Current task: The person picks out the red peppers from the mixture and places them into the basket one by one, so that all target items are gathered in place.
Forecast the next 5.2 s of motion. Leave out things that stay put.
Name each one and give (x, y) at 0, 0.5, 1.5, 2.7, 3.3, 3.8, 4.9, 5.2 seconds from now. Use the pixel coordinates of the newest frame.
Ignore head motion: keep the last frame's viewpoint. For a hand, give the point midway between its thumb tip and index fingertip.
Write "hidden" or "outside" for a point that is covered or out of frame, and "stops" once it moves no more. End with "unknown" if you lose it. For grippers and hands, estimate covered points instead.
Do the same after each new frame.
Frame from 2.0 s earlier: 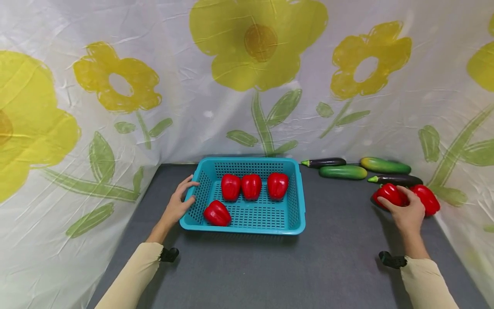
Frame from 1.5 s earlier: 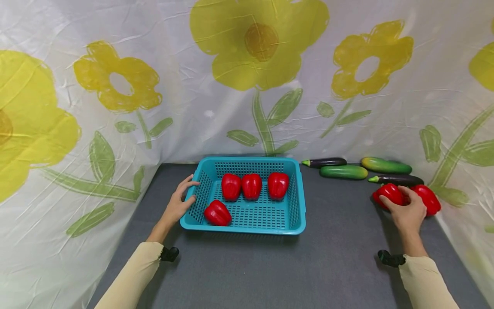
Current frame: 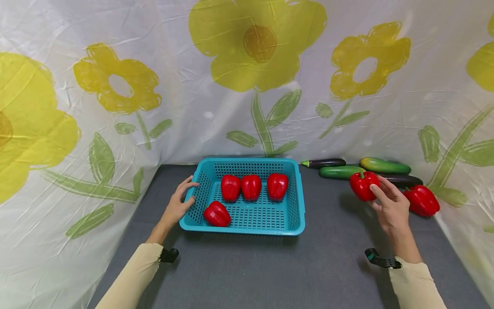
red bell pepper: (364, 185) (351, 186) (333, 184) (299, 183) (279, 185) (268, 187) (253, 198) (250, 202)
right hand: (367, 180) (352, 177) (327, 176) (294, 177) (275, 179) (263, 179) (249, 190) (245, 193)

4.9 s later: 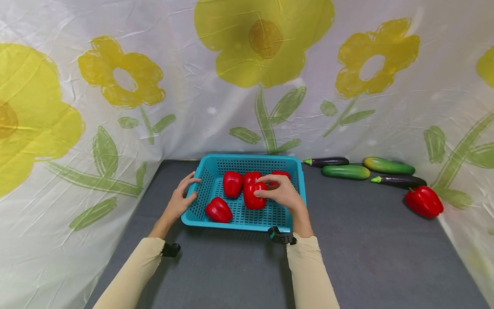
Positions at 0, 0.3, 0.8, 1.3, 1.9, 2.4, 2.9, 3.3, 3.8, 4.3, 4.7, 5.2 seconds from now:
red bell pepper: (255, 195) (252, 199) (248, 203) (239, 211) stops
right hand: (251, 187) (247, 190) (243, 194) (246, 190) (255, 182) (268, 176) (282, 175) (296, 176) (312, 180) (329, 186) (345, 193) (361, 199)

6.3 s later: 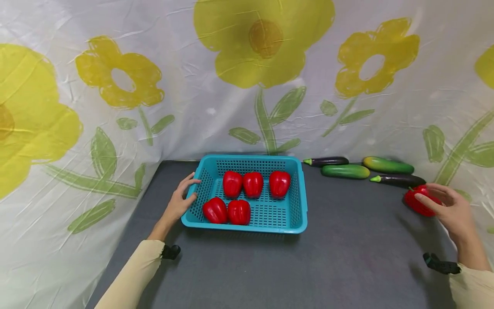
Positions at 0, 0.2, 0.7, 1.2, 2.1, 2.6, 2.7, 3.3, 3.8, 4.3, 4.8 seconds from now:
red bell pepper: (423, 201) (423, 201) (422, 201) (420, 200) (413, 197) (403, 194) (401, 193) (383, 190) (362, 187) (349, 184) (337, 180)
right hand: (409, 190) (412, 188) (412, 188) (405, 189) (403, 187) (395, 184) (394, 184) (377, 183) (357, 179) (344, 179) (335, 174)

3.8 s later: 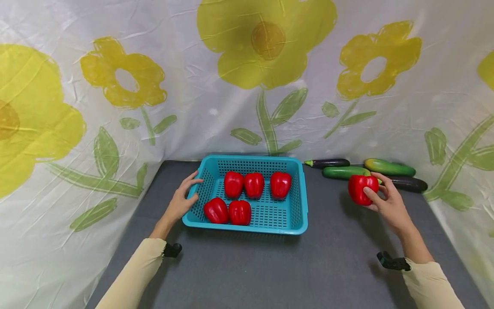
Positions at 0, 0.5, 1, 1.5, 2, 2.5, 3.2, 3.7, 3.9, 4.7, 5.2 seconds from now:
red bell pepper: (363, 189) (349, 186) (338, 182) (324, 180) (309, 176) (298, 175) (282, 183) (277, 187) (274, 188) (267, 199) (270, 204)
right hand: (358, 181) (345, 180) (336, 176) (321, 173) (308, 170) (296, 169) (280, 176) (273, 178) (270, 179) (262, 190) (265, 194)

